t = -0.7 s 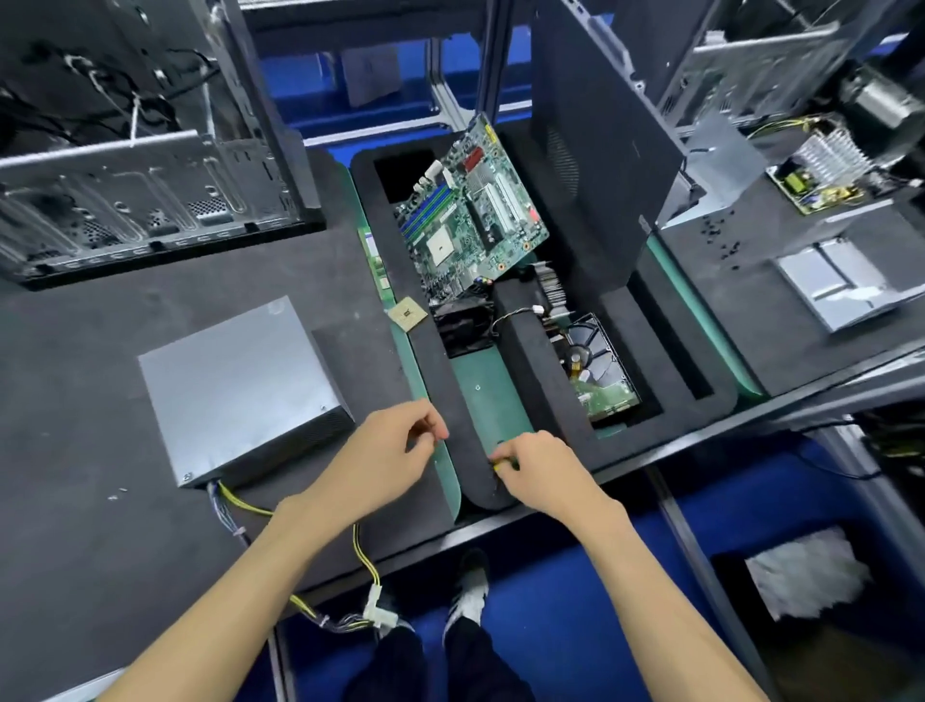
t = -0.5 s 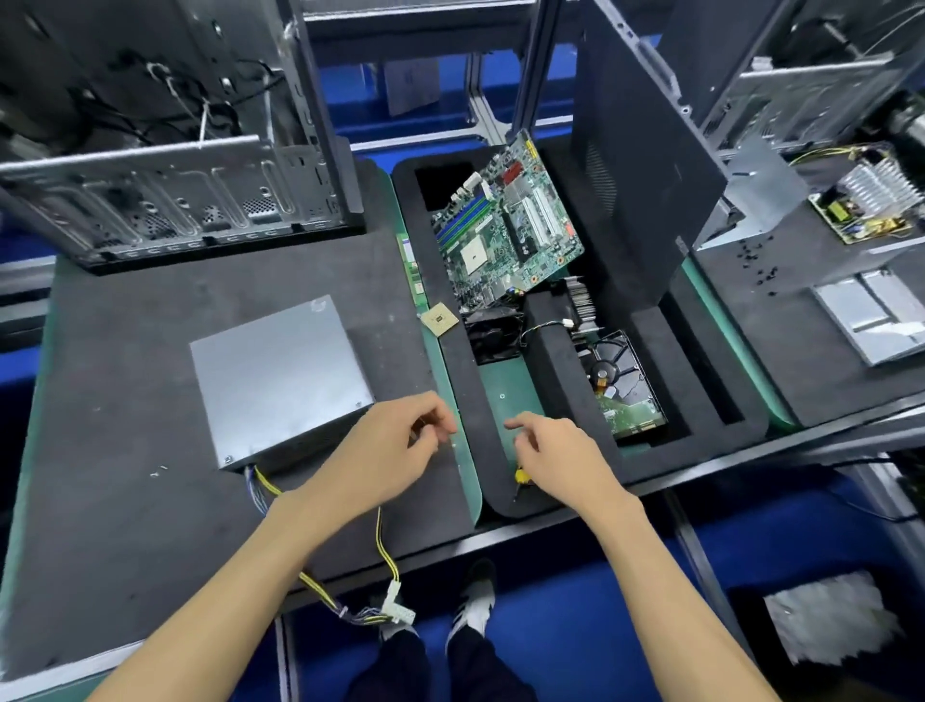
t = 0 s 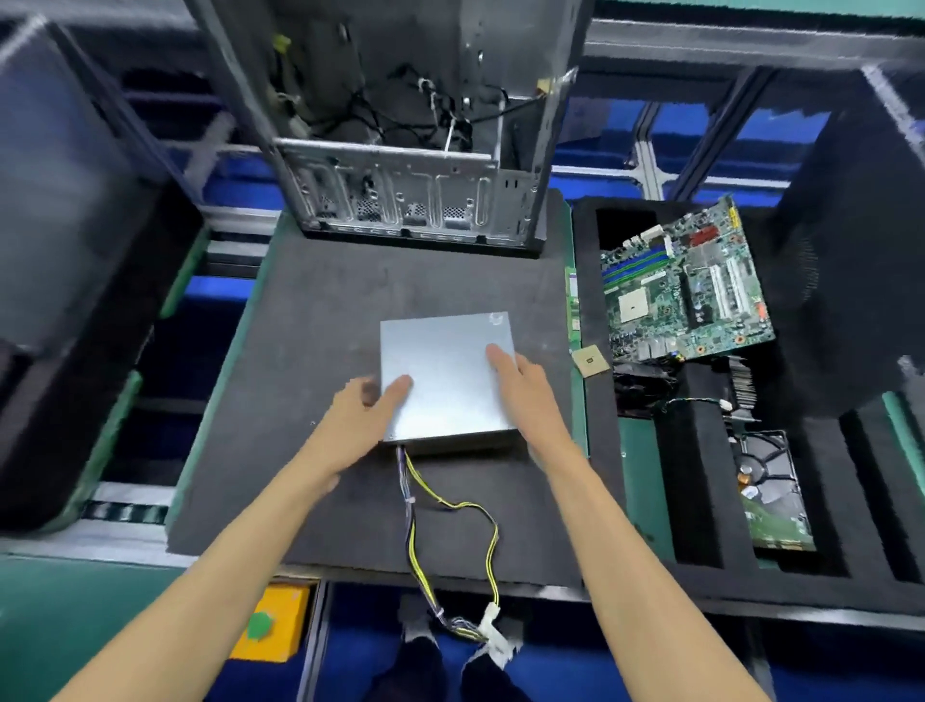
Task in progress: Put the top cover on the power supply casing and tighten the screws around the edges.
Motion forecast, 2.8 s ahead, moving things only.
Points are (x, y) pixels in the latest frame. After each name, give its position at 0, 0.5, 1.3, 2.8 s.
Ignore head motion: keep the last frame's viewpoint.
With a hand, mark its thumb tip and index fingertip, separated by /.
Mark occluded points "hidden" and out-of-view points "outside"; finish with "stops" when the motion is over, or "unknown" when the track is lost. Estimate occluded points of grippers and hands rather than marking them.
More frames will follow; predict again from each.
silver power supply with cables: (447, 376) (453, 367) (448, 354) (358, 282)
left hand: (410, 376)/(387, 378) (393, 378)/(378, 406) (410, 364)/(390, 334) (293, 343)/(308, 350)
right hand: (490, 348)/(488, 348) (485, 327)/(531, 304) (480, 337)/(473, 341) (400, 290)/(412, 281)

